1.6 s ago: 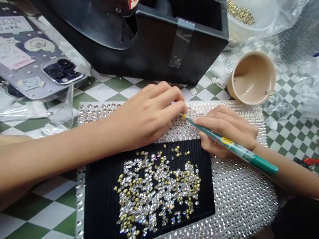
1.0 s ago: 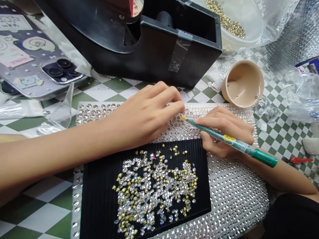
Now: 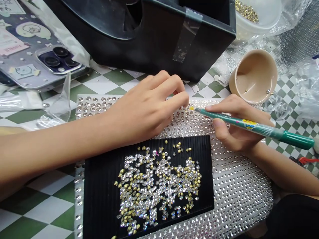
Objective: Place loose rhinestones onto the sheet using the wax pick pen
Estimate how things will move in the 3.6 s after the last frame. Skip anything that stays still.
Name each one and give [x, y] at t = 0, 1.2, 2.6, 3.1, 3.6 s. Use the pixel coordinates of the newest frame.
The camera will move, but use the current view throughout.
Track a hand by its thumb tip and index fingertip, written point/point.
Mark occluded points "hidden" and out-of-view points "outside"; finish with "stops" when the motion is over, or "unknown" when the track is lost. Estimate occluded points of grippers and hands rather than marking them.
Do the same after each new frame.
green wax pick pen: [248, 125] [240, 125] [232, 124] stops
left hand: [173, 106]/[180, 105] [170, 78]/[176, 82] [108, 28]/[167, 73] [136, 39]/[167, 74] unknown

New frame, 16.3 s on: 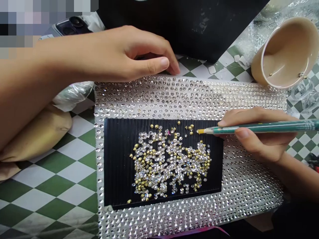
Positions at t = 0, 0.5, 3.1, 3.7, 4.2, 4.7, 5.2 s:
green wax pick pen: [264, 127] hidden [280, 143] [279, 146] [294, 142] [296, 95] [299, 97]
left hand: [171, 65]/[175, 74] [166, 68]/[174, 74] [169, 73]/[170, 71] unknown

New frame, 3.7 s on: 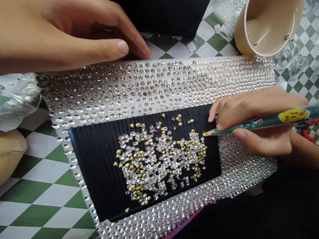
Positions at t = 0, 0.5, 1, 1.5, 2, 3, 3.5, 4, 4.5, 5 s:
green wax pick pen: [274, 120] [290, 113] [288, 57] [292, 58] [268, 125] [261, 125] [267, 123] [285, 88] [276, 64] [269, 59]
right hand: [229, 134]/[229, 142] [240, 126]/[237, 137] [228, 66]/[226, 60] [233, 70]/[231, 61] [217, 135]/[211, 141] [216, 135]/[208, 140] [217, 132]/[211, 140] [228, 106]/[226, 90] [228, 67]/[225, 60] [222, 65]/[218, 54]

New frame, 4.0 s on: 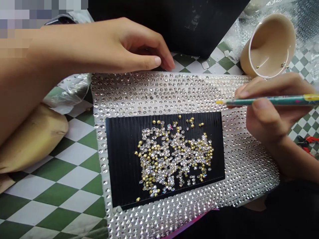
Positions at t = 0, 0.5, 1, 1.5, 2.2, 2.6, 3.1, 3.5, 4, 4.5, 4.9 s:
green wax pick pen: [279, 101] [273, 84] [268, 80] [267, 81] [260, 127] [256, 128] [261, 121] [259, 124] [255, 126] [252, 126] [270, 106]
right hand: [235, 112]/[234, 100] [236, 83]/[234, 77] [231, 81]/[228, 73] [230, 82]/[226, 75] [215, 134]/[207, 126] [212, 133]/[204, 128] [217, 130]/[213, 119] [215, 131]/[209, 121] [212, 132]/[204, 126] [210, 132]/[202, 128] [225, 112]/[222, 101]

